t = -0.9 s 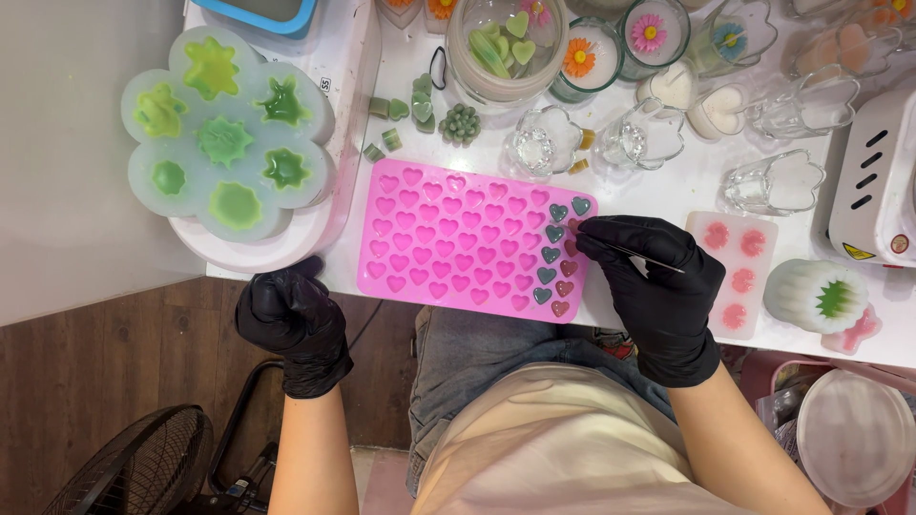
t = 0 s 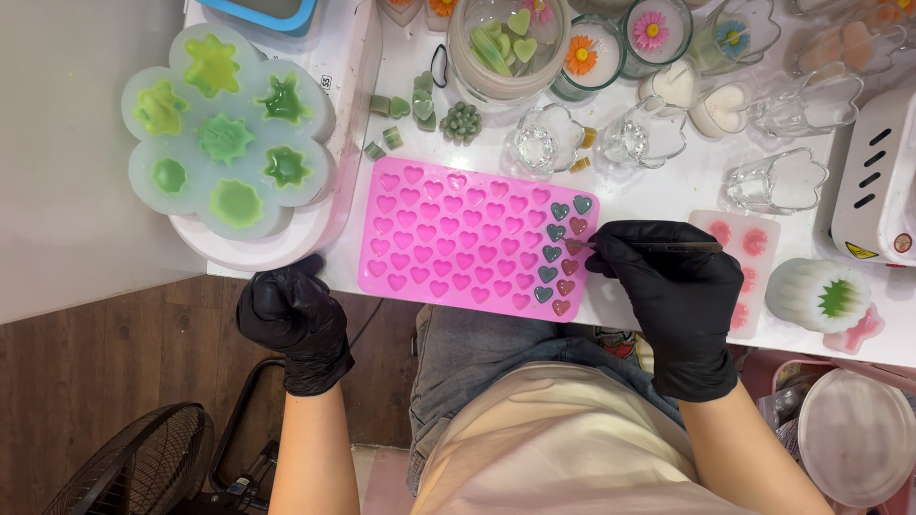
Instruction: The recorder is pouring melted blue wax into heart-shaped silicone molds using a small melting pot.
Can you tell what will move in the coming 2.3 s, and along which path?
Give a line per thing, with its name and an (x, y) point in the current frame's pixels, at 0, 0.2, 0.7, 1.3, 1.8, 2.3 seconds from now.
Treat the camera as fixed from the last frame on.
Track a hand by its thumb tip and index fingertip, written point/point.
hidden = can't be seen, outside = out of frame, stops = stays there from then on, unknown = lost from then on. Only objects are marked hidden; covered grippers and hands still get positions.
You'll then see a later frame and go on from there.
thin metal tweezers: (655, 246) (651, 241) (662, 236) (631, 252) (629, 249) (631, 256)
left hand: (301, 289)/(326, 301) (301, 290)/(326, 302) (300, 291)/(326, 303) (300, 292)/(327, 303) (265, 283)/(308, 298) (265, 282)/(309, 298)
right hand: (606, 247)/(611, 231) (603, 245)/(607, 230) (617, 240)/(621, 225) (591, 255)/(587, 236) stops

